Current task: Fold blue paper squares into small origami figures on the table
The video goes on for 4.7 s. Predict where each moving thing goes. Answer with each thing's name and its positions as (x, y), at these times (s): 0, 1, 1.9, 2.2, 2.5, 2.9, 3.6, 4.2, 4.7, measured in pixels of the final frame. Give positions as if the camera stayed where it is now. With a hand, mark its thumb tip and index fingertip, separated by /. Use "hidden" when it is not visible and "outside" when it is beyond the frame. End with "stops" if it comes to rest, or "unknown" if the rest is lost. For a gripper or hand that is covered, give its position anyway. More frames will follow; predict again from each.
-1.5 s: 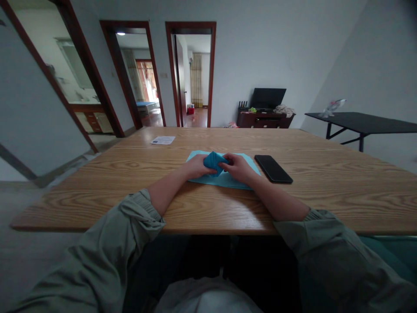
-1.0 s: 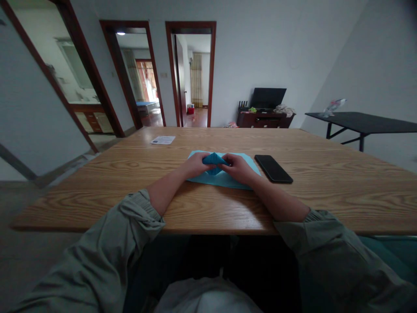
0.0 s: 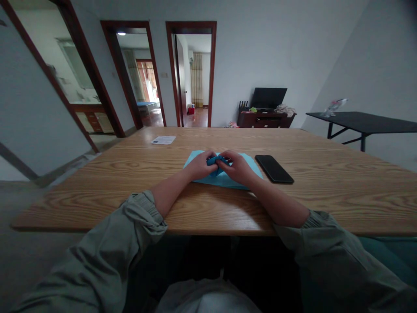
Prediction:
dark blue origami figure: (214, 163) (214, 171) (214, 172) (214, 172) (211, 173) (211, 173) (211, 171) (213, 171) (215, 168)
left hand: (216, 166)/(217, 162) (206, 167)/(207, 166) (200, 169)/(208, 169) (203, 170)/(209, 170) (206, 170)/(208, 168) (206, 170)/(208, 168) (207, 170)/(208, 167) (209, 171)/(208, 169) (210, 173)/(209, 171)
right hand: (218, 162)/(216, 161) (224, 165)/(223, 165) (229, 168)/(222, 168) (228, 166)/(223, 165) (218, 177)/(216, 177) (218, 185)/(218, 185) (219, 186)/(210, 185) (216, 188)/(211, 183) (219, 182)/(215, 181)

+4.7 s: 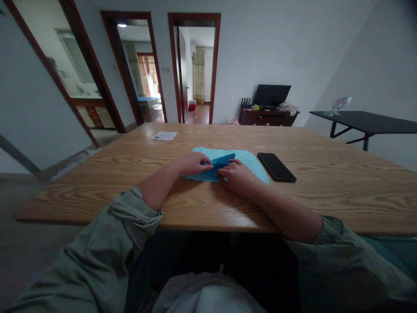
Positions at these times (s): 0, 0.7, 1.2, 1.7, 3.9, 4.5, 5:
dark blue origami figure: (218, 164) (206, 155) (158, 143) (156, 142) (147, 143) stops
light blue folded paper: (219, 153) (219, 153) (219, 153) (219, 153) (209, 162) (213, 163) (209, 158)
left hand: (212, 169)/(212, 167) (198, 161)/(199, 156) (156, 150)/(153, 145) (156, 149)/(151, 141) (194, 160)/(196, 158) (194, 163)/(200, 160) unknown
right hand: (221, 178)/(217, 177) (235, 160)/(231, 159) (235, 161)/(232, 161) (227, 182)/(223, 170) (213, 170)/(215, 157) (231, 165)/(223, 157) (222, 166)/(219, 164)

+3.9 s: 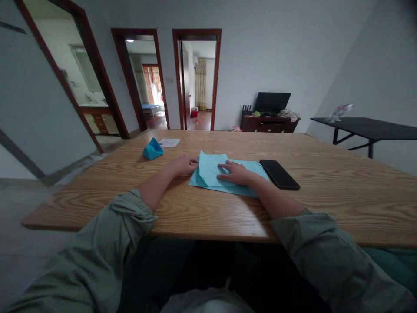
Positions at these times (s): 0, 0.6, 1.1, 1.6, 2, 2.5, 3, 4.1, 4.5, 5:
light blue folded paper: (214, 170) (218, 172) (214, 166) (216, 151) (218, 151) (219, 164) (219, 167) (219, 171) (222, 166) (220, 164)
right hand: (217, 178)/(218, 165) (235, 173)/(227, 164) (226, 174)/(223, 171) (229, 161)/(226, 163) (225, 170)/(222, 167) (228, 161)/(231, 148) (230, 161)/(229, 151) (230, 169)/(236, 169) (232, 166)/(228, 162) (236, 158)/(234, 157)

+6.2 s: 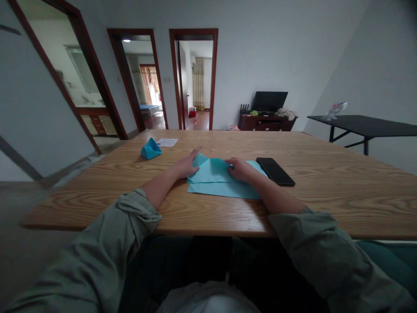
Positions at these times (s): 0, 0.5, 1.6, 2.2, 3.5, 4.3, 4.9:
left hand: (198, 169)/(200, 145) (205, 174)/(210, 168) (211, 175)/(214, 167) (212, 178)/(218, 175) (204, 180)/(213, 179) (206, 174)/(207, 169) (210, 181)/(205, 162)
right hand: (230, 169)/(221, 163) (225, 173)/(217, 169) (217, 173)/(212, 167) (219, 178)/(213, 170) (228, 184)/(220, 176) (226, 175)/(222, 168) (222, 179)/(222, 165)

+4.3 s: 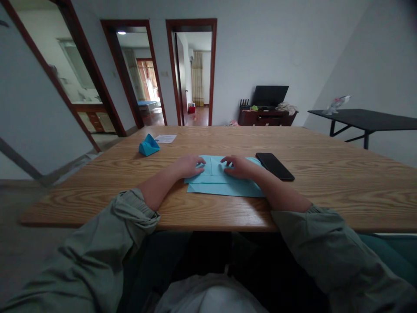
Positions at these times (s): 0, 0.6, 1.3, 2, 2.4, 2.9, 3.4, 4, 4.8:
light blue folded paper: (212, 171) (212, 171) (214, 155) (216, 173) (216, 172) (215, 173) (216, 173) (215, 173) (215, 167)
left hand: (205, 170)/(206, 165) (208, 176)/(204, 157) (198, 158)/(197, 156) (192, 169)/(194, 169) (194, 167)/(195, 167) (196, 167)/(196, 166) (203, 171)/(194, 172) (206, 180)/(199, 170) (202, 171)/(201, 166)
right hand: (225, 171)/(221, 164) (221, 174)/(221, 161) (230, 156)/(230, 156) (239, 172)/(235, 170) (236, 168)/(235, 169) (235, 168)/(234, 168) (234, 168)/(237, 171) (224, 181)/(230, 168) (224, 181)/(224, 164)

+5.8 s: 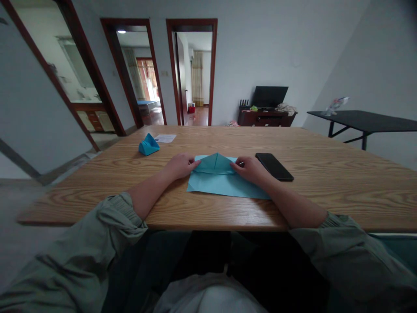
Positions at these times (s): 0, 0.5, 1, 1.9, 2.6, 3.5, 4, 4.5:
light blue folded paper: (215, 163) (215, 162) (215, 162) (216, 165) (217, 178) (217, 181) (215, 183) (215, 157)
left hand: (200, 162)/(193, 167) (194, 168)/(197, 168) (195, 169)/(195, 168) (196, 170)/(196, 168) (201, 176)/(206, 175) (203, 178)/(204, 175) (203, 178)/(200, 170) (196, 153)/(194, 152)
right hand: (232, 164)/(235, 168) (236, 169)/(233, 170) (236, 170)/(237, 169) (231, 172)/(237, 171) (232, 175)/(228, 173) (230, 176)/(227, 172) (225, 176)/(227, 168) (238, 155)/(236, 154)

